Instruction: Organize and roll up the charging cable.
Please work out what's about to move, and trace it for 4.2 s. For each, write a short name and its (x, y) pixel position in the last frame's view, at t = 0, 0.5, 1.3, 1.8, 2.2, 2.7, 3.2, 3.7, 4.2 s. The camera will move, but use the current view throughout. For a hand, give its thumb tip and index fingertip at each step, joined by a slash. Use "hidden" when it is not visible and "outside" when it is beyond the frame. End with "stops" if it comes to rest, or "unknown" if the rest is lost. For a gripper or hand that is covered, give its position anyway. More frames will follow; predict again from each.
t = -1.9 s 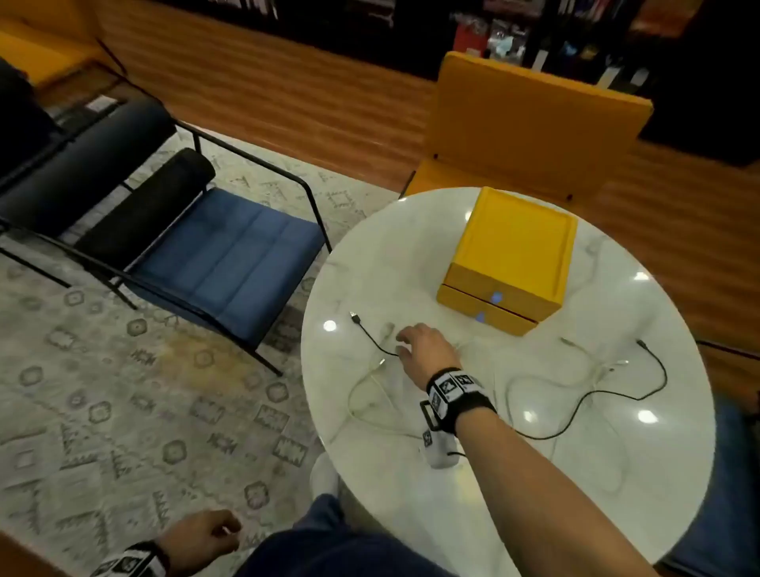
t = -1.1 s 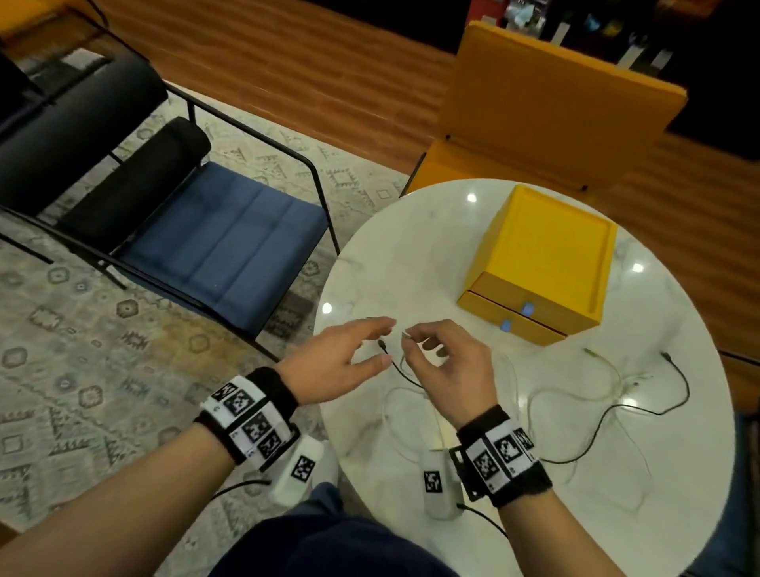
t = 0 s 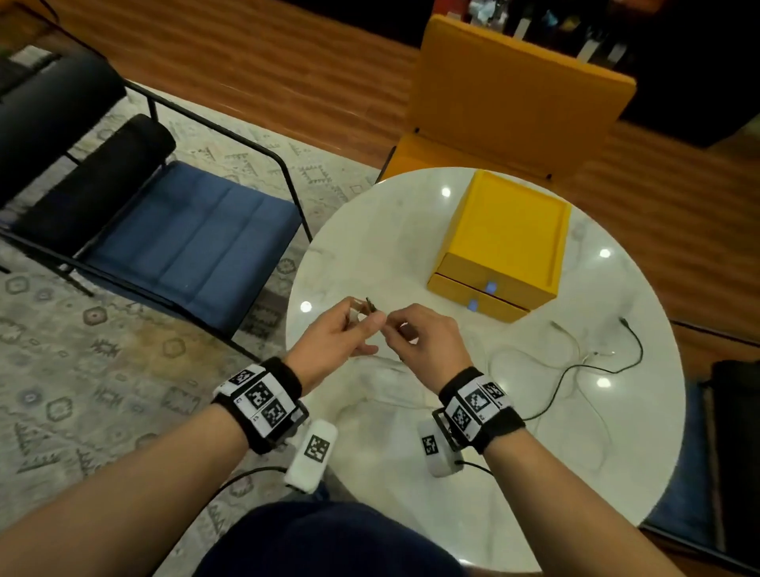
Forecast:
bunch of black and white charging cables: (511, 404) (510, 404) (466, 414) (450, 415) (461, 407) (463, 332) (514, 359) (466, 351) (523, 312)
left hand: (380, 313)/(379, 322) (378, 323)/(374, 345) (418, 311)/(405, 321) (397, 322)/(369, 340) (461, 288)/(455, 305) (457, 235)/(466, 277) (481, 248)/(469, 284) (446, 279)/(412, 248) (493, 310)/(489, 352)
right hand: (384, 328)/(386, 327) (417, 366)/(414, 354) (452, 325)/(449, 308) (445, 342)/(442, 341) (457, 308)/(457, 301) (460, 346)/(459, 348) (563, 393)/(572, 335) (487, 369)/(482, 373) (591, 324)/(570, 318)

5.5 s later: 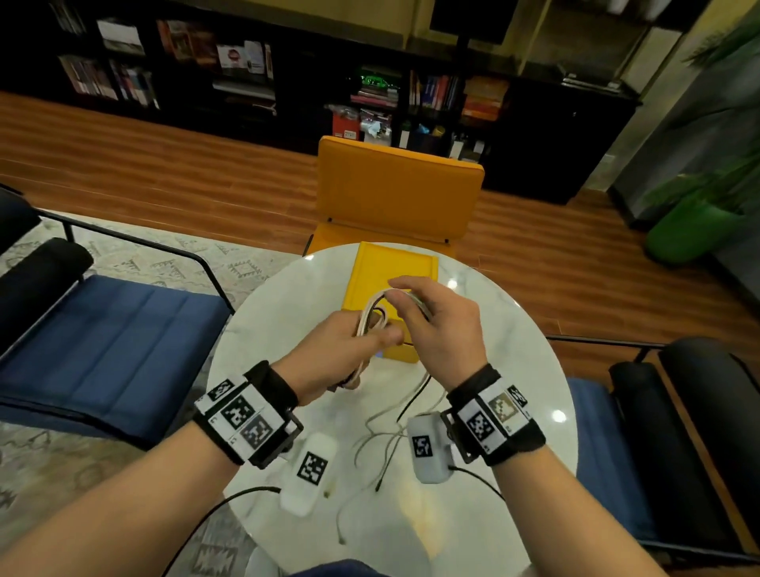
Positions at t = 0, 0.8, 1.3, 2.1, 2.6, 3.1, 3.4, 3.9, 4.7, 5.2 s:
bunch of black and white charging cables: (378, 312) (332, 325) (368, 339) (358, 324) (353, 323) (360, 342) (376, 351) (365, 374) (372, 396) (362, 419)
left hand: (401, 326)/(378, 344) (313, 273)/(332, 300) (388, 295)/(363, 350) (384, 317)/(370, 342) (378, 305)/(369, 346) (386, 313)/(376, 349) (419, 355)/(400, 373) (396, 393)/(397, 384) (375, 411)/(357, 421) (384, 414)/(366, 405)
right hand: (390, 292)/(391, 290) (381, 422)/(361, 381) (423, 322)/(408, 314) (381, 357)/(380, 310) (373, 370)/(383, 310) (381, 395)/(368, 381) (390, 342)/(389, 331) (371, 360)/(363, 340) (371, 400)/(368, 353) (373, 431)/(363, 392)

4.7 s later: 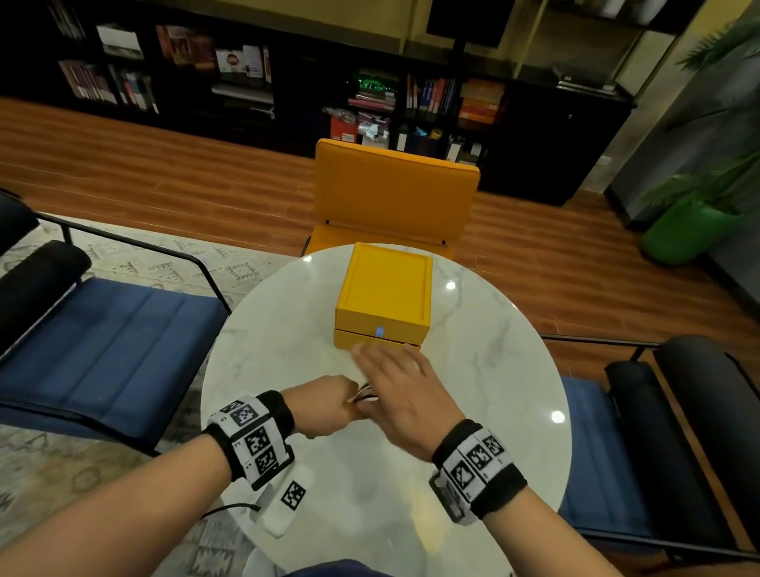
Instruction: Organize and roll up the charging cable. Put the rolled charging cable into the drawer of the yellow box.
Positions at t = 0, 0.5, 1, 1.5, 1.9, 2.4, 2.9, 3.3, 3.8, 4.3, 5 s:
bunch of black and white charging cables: (365, 393) (354, 415) (412, 411) (430, 396) (360, 372) (354, 376) (353, 375) (359, 371) (364, 360) (363, 341) (364, 332)
yellow drawer with blue pull tab: (370, 341) (370, 341) (370, 341) (387, 322) (377, 327) (375, 322) (376, 322) (375, 321) (376, 318) (374, 305) (372, 291)
left hand: (368, 407)/(350, 417) (376, 410)/(359, 402) (372, 358)/(367, 374) (376, 370)/(380, 375) (369, 398)/(371, 407) (359, 379)/(366, 404) (357, 377)/(365, 404) (356, 374)/(368, 403) (363, 392)/(362, 409) (343, 309)/(346, 306) (346, 307)/(343, 305)
right hand: (363, 396)/(361, 350) (365, 427)/(356, 389) (428, 431)/(418, 405) (446, 417)/(434, 394) (379, 381)/(370, 364) (365, 383)/(364, 372) (366, 380)/(361, 378) (376, 403)/(361, 379) (382, 386)/(366, 369) (384, 362)/(373, 354) (388, 350)/(378, 342)

